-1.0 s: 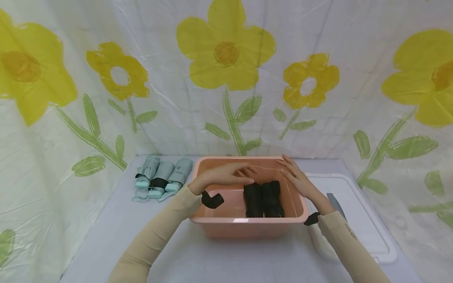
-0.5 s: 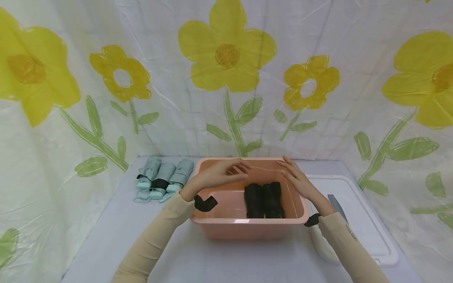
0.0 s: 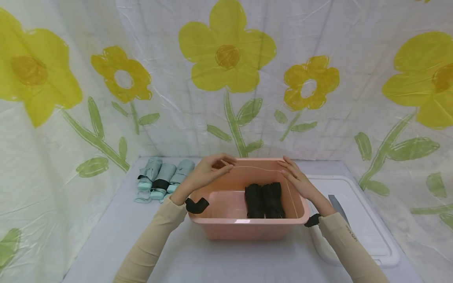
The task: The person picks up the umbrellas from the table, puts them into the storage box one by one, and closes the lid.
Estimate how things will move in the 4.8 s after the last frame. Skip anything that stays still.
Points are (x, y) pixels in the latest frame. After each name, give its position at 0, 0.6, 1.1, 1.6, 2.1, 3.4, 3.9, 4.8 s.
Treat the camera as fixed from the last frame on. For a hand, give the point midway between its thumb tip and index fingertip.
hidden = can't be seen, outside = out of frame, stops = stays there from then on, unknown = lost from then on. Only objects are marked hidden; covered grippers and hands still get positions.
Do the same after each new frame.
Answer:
left hand: (232, 166) (210, 158) (196, 158) (190, 163) (192, 173) (187, 179) (188, 177) (186, 174)

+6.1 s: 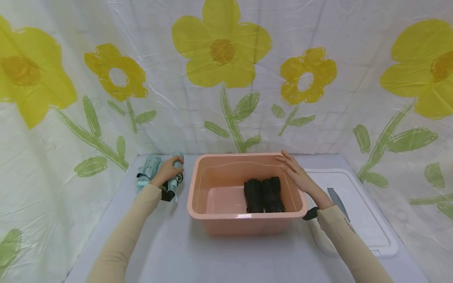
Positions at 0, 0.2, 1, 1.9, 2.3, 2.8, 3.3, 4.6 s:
light blue folded umbrella: (176, 171) (175, 171) (178, 166) (190, 166) (201, 168) (213, 171) (223, 180) (238, 196)
left hand: (179, 166) (178, 164) (182, 157) (196, 157) (206, 160) (219, 165) (229, 176) (244, 196)

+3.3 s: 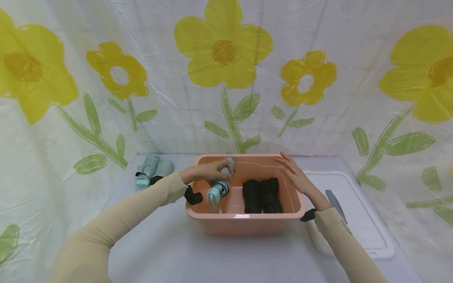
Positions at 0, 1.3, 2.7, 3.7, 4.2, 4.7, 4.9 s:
light blue folded umbrella: (222, 180) (237, 196) stops
left hand: (228, 176) (243, 196) (243, 193) (234, 171) (218, 164) (198, 158) (192, 158)

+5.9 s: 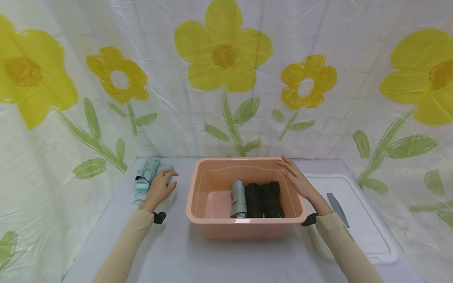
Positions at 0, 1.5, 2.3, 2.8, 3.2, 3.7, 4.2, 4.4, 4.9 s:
light blue folded umbrella with black band: (161, 180) (161, 181) (163, 179) (166, 182) (166, 183) (167, 181) (172, 178) (173, 177) (178, 173)
left hand: (174, 179) (167, 182) (167, 182) (171, 182) (171, 181) (172, 177) (177, 172) (178, 170) (182, 166)

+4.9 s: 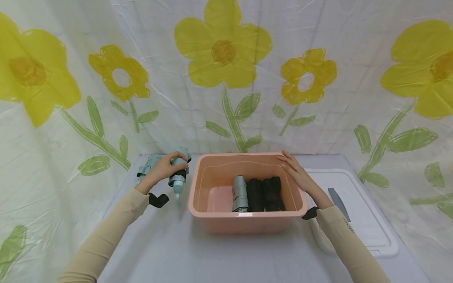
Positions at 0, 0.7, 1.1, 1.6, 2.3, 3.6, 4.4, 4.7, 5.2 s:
light blue folded umbrella with black band: (179, 169) (190, 169) (193, 169) (204, 171) (219, 180) (226, 191) (231, 195) stops
left hand: (184, 162) (195, 160) (199, 160) (210, 161) (225, 174) (231, 188) (237, 194) unknown

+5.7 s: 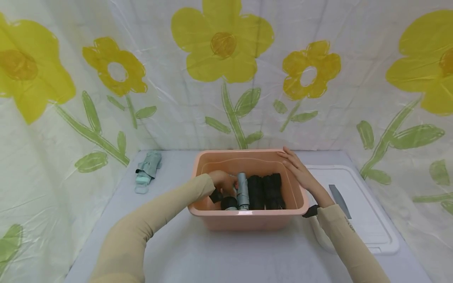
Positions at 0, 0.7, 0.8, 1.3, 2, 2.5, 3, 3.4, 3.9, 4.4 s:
left hand: (232, 193) (230, 176) (230, 173) (214, 157) (166, 153) (154, 161) (150, 167) stops

